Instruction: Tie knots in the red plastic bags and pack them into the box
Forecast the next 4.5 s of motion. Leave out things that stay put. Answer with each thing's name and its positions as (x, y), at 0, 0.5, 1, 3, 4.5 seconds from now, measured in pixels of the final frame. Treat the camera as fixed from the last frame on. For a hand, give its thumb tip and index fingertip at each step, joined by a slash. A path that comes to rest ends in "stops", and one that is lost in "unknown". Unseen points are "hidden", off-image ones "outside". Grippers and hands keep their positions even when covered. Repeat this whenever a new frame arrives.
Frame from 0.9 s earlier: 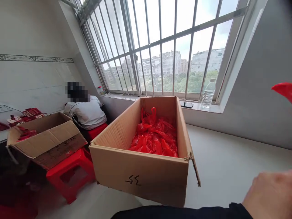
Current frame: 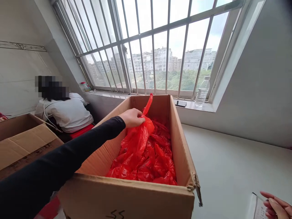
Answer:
small knotted red plastic bag: (140, 133) (225, 120) hidden (212, 167) (162, 110)
left hand: (144, 119)/(142, 121) (238, 104)/(235, 104) (162, 120)/(163, 116) (164, 115)/(162, 112) (163, 103)/(161, 106)

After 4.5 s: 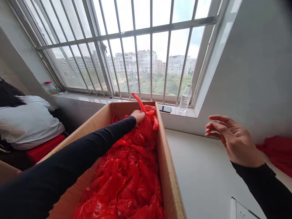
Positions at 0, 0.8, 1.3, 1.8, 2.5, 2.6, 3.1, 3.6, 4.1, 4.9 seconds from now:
red plastic bag with looped handles: hidden outside (286, 153) (264, 176) (237, 204) (238, 205) (243, 218) (244, 218) (245, 217) (232, 202)
right hand: (214, 123)/(209, 120) (280, 151)/(284, 151) outside (291, 186)/(281, 183) (244, 193)/(237, 193) (244, 194)/(235, 190) (245, 200)/(239, 201) (245, 199)/(240, 201) (250, 201)/(242, 199) (245, 205)/(235, 195)

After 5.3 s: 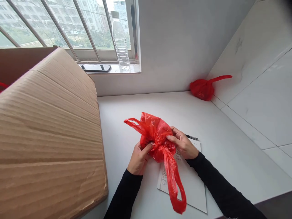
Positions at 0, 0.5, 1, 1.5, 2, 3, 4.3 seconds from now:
red plastic bag with looped handles: (156, 137) (162, 147) (161, 147) (161, 149) (158, 148) (155, 138) (153, 140)
left hand: (155, 142)/(156, 139) (160, 145)/(160, 142) (156, 144)/(155, 138) (157, 143)/(159, 142) (150, 140)/(153, 149) (152, 142)/(155, 138) (156, 144)/(154, 141)
right hand: (167, 136)/(164, 133) (167, 134)/(162, 132) (167, 134)/(162, 130) (164, 140)/(161, 135) (165, 138)/(161, 132) (166, 138)/(158, 135) (163, 142)/(159, 138)

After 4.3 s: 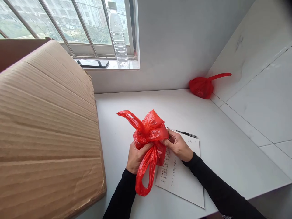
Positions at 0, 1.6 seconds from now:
red plastic bag with looped handles: (151, 137) (148, 128)

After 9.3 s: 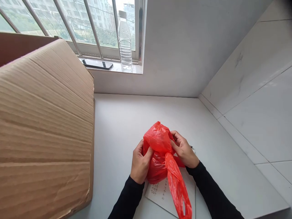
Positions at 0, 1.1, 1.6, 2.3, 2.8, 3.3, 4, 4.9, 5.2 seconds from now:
red plastic bag with long tail: (158, 151) (157, 148) (153, 143) (151, 146) (156, 136) (159, 141) (158, 143) (158, 144) (158, 146)
left hand: (156, 145)/(154, 137) (156, 146)/(154, 138) (156, 146)/(154, 145) (152, 145)/(153, 145) (161, 151)/(157, 143) (162, 151)/(160, 146) (164, 152)/(160, 146) (154, 143)/(156, 144) (155, 143)/(156, 145)
right hand: (169, 138)/(166, 137) (170, 139)/(165, 139) (168, 143)/(166, 127) (160, 153)/(159, 138) (167, 145)/(165, 138) (168, 140)/(167, 134) (168, 140)/(165, 134) (166, 146)/(165, 137) (164, 145)/(164, 136)

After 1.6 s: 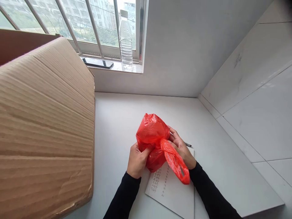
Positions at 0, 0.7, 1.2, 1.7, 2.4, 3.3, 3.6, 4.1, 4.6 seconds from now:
red plastic bag with long tail: (153, 141) (151, 144) (156, 135) (159, 139) (158, 141) (158, 142) (158, 144) (159, 139) (158, 142)
left hand: (156, 144)/(154, 143) (152, 142)/(153, 143) (160, 149)/(157, 141) (162, 148)/(160, 145) (163, 150)/(160, 144) (154, 141)/(156, 142) (155, 141)/(156, 143) (158, 145)/(156, 139) (154, 142)/(154, 138)
right hand: (168, 141)/(166, 126) (160, 150)/(159, 136) (167, 143)/(165, 136) (168, 138)/(167, 132) (168, 138)/(165, 133) (166, 144)/(165, 135) (164, 143)/(164, 134) (167, 141)/(165, 138) (166, 143)/(166, 135)

